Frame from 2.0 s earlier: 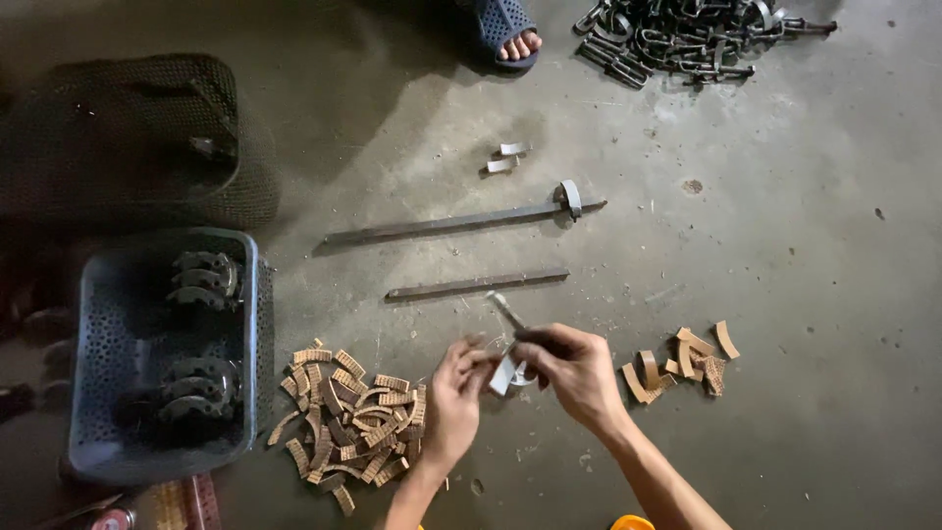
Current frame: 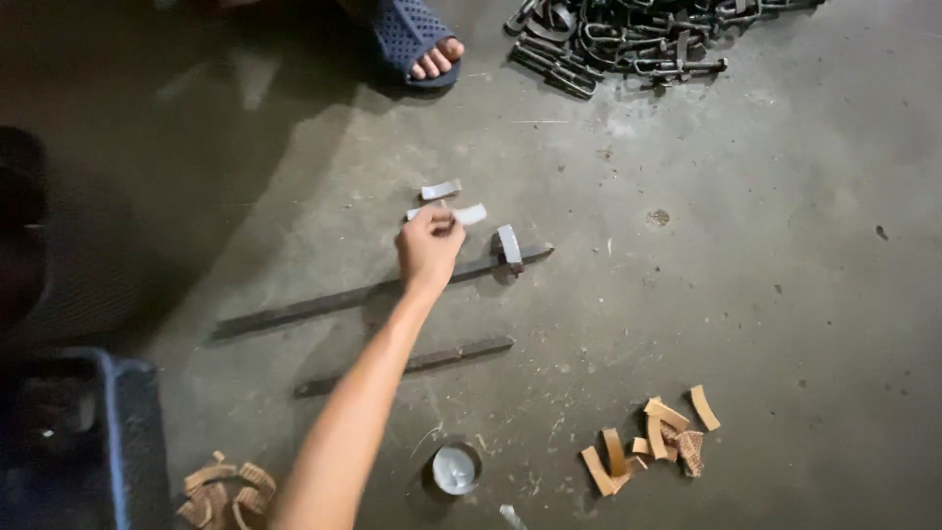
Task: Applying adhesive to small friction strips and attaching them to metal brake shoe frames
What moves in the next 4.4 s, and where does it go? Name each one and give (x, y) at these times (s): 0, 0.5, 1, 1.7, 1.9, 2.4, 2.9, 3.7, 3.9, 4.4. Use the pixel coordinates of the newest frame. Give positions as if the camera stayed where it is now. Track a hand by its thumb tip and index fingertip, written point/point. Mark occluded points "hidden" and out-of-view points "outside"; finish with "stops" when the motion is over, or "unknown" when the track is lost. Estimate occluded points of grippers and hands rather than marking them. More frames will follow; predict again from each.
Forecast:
metal adhesive spatula: hidden hidden outside outside outside outside (680, 529) (590, 482) (532, 456) (465, 435)
small metal adhesive cup: (456, 468) (456, 468) (456, 468) (583, 394) (648, 383) (519, 511) stops
curved friction strip: (468, 215) (482, 199) stops
small bunch of tan friction strips: (652, 440) (656, 429) (587, 434) (561, 428) (561, 428) (517, 426) (414, 459) stops
left hand: (456, 228)/(454, 218) (679, 459)/(699, 388) (586, 437)/(601, 420) (566, 398)/(575, 336) (616, 363)/(633, 345) (567, 457)/(580, 430) (564, 428)/(588, 359) (479, 436)/(464, 420) (349, 390)/(369, 390) (362, 432)/(353, 417)

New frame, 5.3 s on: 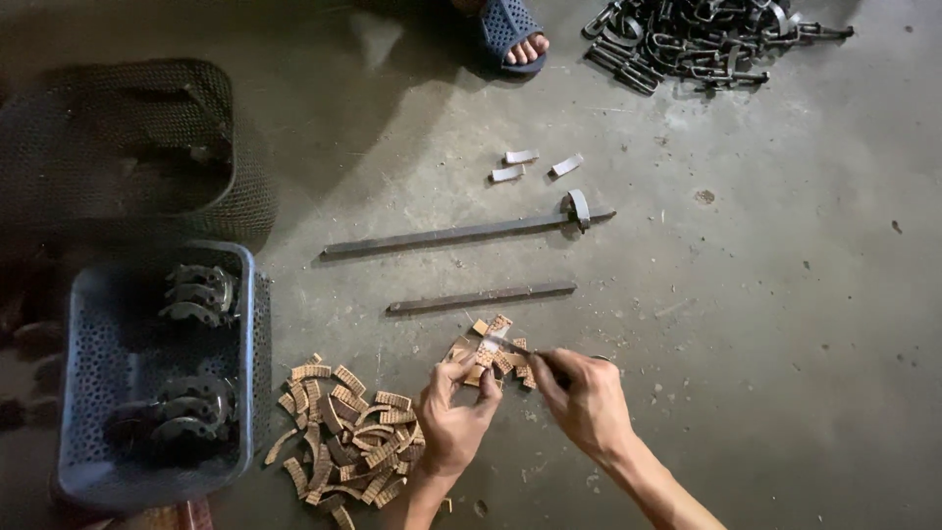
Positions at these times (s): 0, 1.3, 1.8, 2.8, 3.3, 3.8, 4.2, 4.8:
metal adhesive spatula: (524, 352) (543, 369) (580, 327) (530, 372) (528, 378) (570, 317) (572, 367) (619, 364)
curved friction strip: (493, 340) (498, 347) (503, 353) (500, 353) (503, 357) (497, 341) (501, 199) (557, 146)
left hand: (491, 374)/(474, 370) (498, 385)/(479, 372) (496, 381)/(482, 353) (503, 382)/(485, 368) (505, 388)/(486, 386) (494, 376)/(479, 361) (487, 212)/(482, 206) (562, 185)/(565, 183)
right hand: (534, 365)/(531, 363) (553, 385)/(546, 380) (588, 346)/(582, 346) (535, 380)/(528, 395) (539, 394)/(535, 396) (580, 334)/(571, 347) (585, 386)/(576, 396) (628, 378)/(620, 376)

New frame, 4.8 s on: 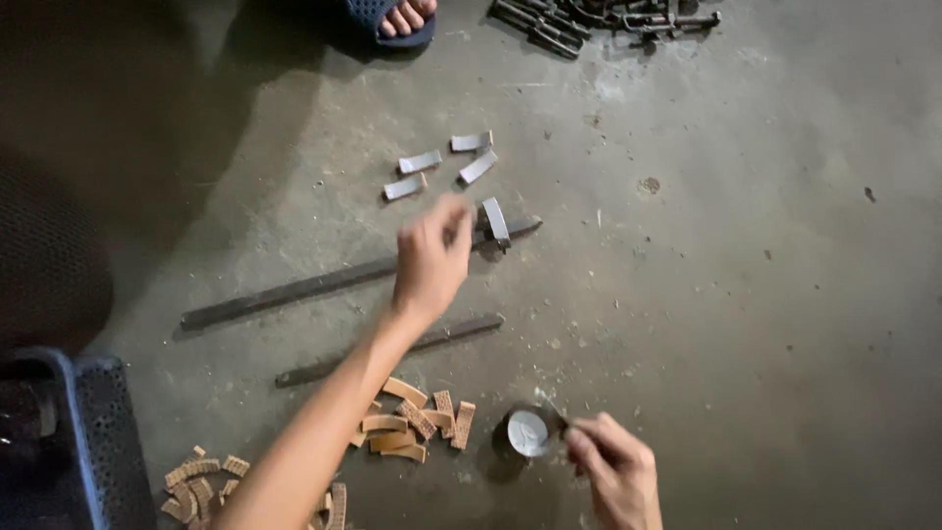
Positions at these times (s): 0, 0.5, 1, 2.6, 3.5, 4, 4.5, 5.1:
metal adhesive spatula: (559, 420) (560, 429) (556, 455) (573, 462) outside outside outside outside
left hand: (467, 218)/(471, 216) (525, 440)/(525, 376) (512, 490)/(498, 407) outside/(197, 523) outside outside outside outside
right hand: (569, 439)/(561, 434) (571, 430)/(585, 438) (571, 460)/(565, 479) (581, 500)/(569, 480) outside outside outside outside

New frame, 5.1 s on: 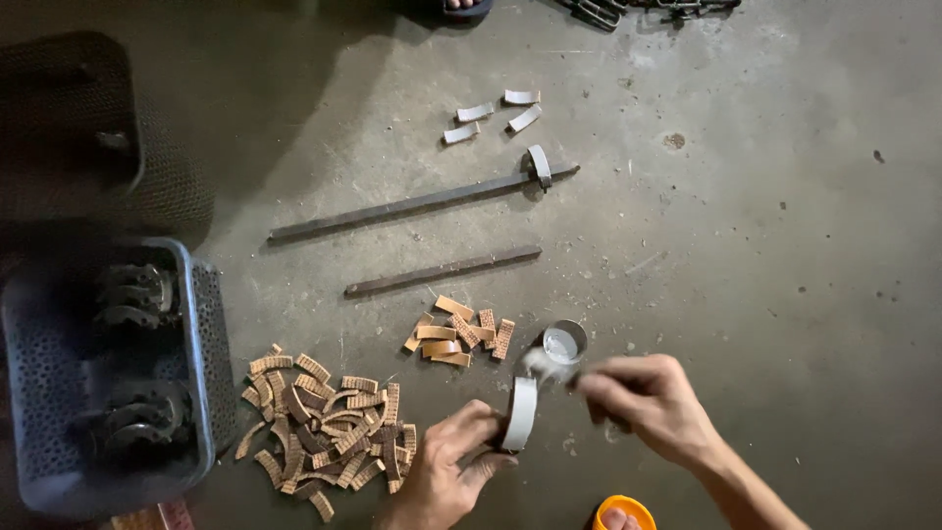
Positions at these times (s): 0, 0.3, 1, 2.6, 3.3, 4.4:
metal adhesive spatula: (564, 374) (546, 345) (591, 324) (560, 321) (510, 371) (538, 363)
curved metal brake shoe: (520, 414) (509, 366) (518, 165) (531, 161) stops
curved metal brake shoe: hidden hidden hidden (124, 373) (483, 339) (500, 378)
left hand: (519, 459)/(515, 434) (508, 412)/(515, 395) (518, 193)/(515, 184) (137, 396)/(141, 397) (493, 403)/(490, 384) (491, 427)/(498, 401)
right hand: (584, 388)/(570, 391) (566, 367)/(563, 348) (597, 344)/(595, 332) (573, 342)/(576, 328) (529, 380)/(528, 390) (554, 381)/(551, 382)

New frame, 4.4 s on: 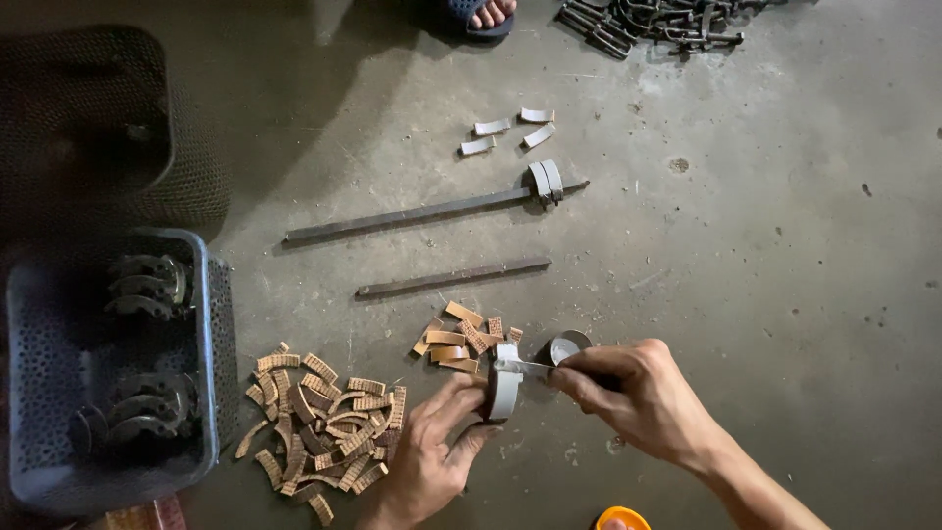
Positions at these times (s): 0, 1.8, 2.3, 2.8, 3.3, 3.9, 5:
metal adhesive spatula: (542, 368) hidden hidden (555, 355) (547, 345) (515, 409) (538, 404)
curved metal brake shoe: (503, 383) (514, 183) stops
curved metal brake shoe: hidden hidden (59, 445) (66, 433) (323, 402) (484, 388) (501, 415)
left hand: (494, 430)/(501, 404) (243, 308)/(234, 293) (82, 460)/(74, 451) (76, 443)/(66, 442) (335, 430)/(331, 409) (499, 449)/(493, 430) (498, 463)/(495, 440)

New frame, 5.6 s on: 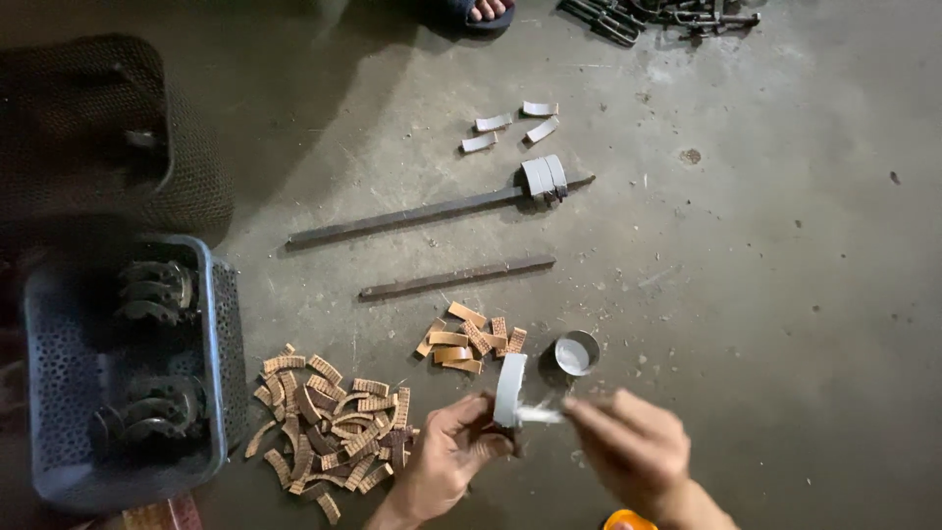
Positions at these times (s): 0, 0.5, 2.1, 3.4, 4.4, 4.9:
metal adhesive spatula: (553, 417) (591, 334) (559, 330) (526, 384) (547, 356) (533, 379)
curved metal brake shoe: (509, 390) (489, 215) (523, 170) stops
curved metal brake shoe: hidden hidden (106, 419) (498, 358) (486, 361) (486, 353)
left hand: (509, 443)/(522, 423) (495, 235)/(499, 235) (107, 442)/(113, 448) (512, 419)/(502, 398) (493, 419)/(487, 398) (504, 413)/(492, 396)
right hand: (574, 415)/(566, 402) (595, 358)/(594, 341) (568, 354)/(576, 335) (540, 398)/(543, 411) (574, 374)/(567, 361) (559, 392)/(560, 387)

